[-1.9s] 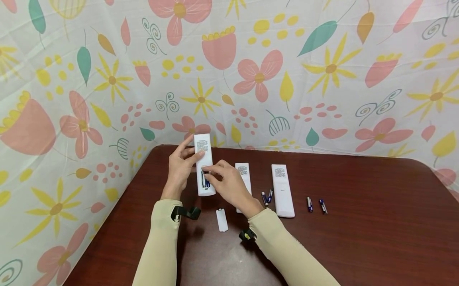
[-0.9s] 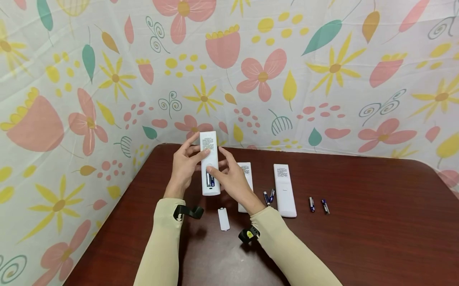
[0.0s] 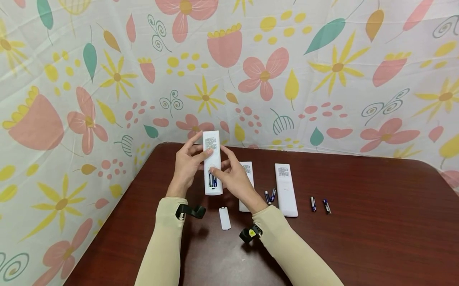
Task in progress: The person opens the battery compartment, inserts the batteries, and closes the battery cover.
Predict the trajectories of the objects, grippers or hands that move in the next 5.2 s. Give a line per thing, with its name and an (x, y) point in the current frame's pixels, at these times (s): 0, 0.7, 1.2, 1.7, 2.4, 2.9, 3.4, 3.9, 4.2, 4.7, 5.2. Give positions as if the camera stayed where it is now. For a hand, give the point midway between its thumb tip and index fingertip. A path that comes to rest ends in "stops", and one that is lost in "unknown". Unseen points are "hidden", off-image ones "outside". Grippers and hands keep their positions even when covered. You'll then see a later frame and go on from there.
right hand: (223, 156) (223, 156) (223, 157) (223, 159) (224, 163) (229, 173) (233, 192) (233, 207) (234, 213) (232, 218) (232, 218)

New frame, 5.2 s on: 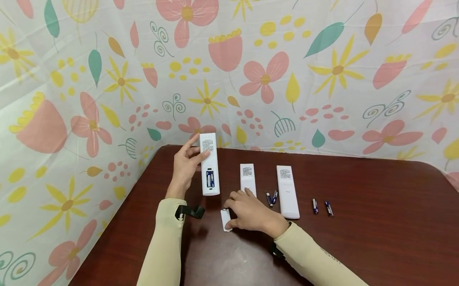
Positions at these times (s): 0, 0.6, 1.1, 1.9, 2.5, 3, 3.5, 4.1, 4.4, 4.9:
white battery cover: (226, 220) (225, 222) (223, 222) (222, 219) (221, 209) (219, 192) (212, 179) stops
right hand: (233, 220) (233, 220) (229, 220) (225, 216) (226, 206) (225, 188) (220, 172) stops

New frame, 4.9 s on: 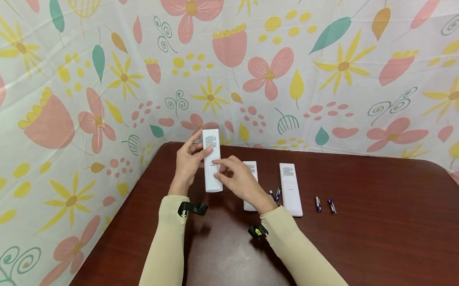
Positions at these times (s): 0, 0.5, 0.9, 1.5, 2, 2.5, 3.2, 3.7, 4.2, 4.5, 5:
white remote control: (212, 160) (215, 160) (216, 161) (217, 161) (217, 164) (216, 169) (216, 176) (214, 180) stops
white battery cover: (213, 177) (216, 178) (217, 178) (217, 180) (216, 181) (214, 185) (214, 189) (213, 192) stops
left hand: (214, 138) (216, 139) (218, 139) (219, 140) (220, 142) (220, 148) (221, 155) (220, 159) (218, 161) (216, 162) (217, 165)
right hand: (221, 168) (227, 155) (228, 155) (228, 156) (227, 158) (226, 165) (226, 175) (224, 178) (223, 181) stops

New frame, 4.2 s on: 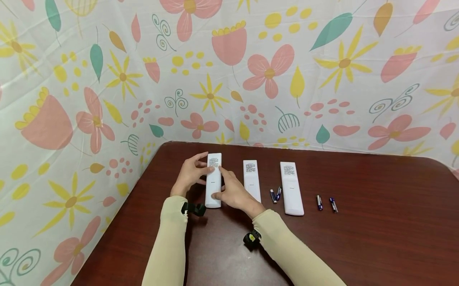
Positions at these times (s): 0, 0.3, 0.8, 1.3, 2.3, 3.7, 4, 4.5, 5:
white remote control: (252, 183) (252, 183) (252, 183) (252, 183) (252, 183) (252, 183) (252, 183) (266, 185) (266, 185)
left hand: (218, 160) (216, 161) (218, 164) (218, 165) (218, 159) (251, 157) (253, 160) (256, 164) (256, 165)
right hand: (223, 180) (223, 180) (222, 182) (222, 183) (225, 179) (265, 172) (265, 173) (265, 177) (263, 178)

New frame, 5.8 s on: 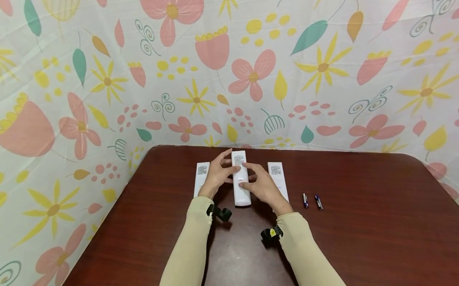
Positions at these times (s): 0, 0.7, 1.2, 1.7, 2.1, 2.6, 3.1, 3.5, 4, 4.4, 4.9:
white remote control: (241, 178) (239, 170) stops
white battery cover: (242, 191) (241, 187) (240, 187) (240, 186) (239, 185) (239, 185) (239, 186) (239, 186) (240, 190) (245, 203) (246, 217)
left hand: (244, 157) (241, 150) (242, 150) (240, 150) stops
right hand: (249, 173) (247, 178) (247, 179) (247, 178) (247, 177) (247, 177) (244, 178) (244, 177) (246, 184) (251, 196) (251, 208)

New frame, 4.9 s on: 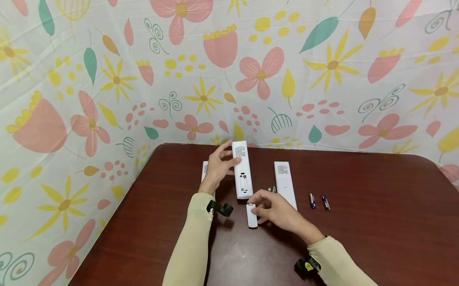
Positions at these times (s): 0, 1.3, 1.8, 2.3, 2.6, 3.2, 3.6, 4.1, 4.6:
right hand: (258, 208) (259, 214) (260, 214) (259, 214) (262, 205) (270, 191) (275, 194) stops

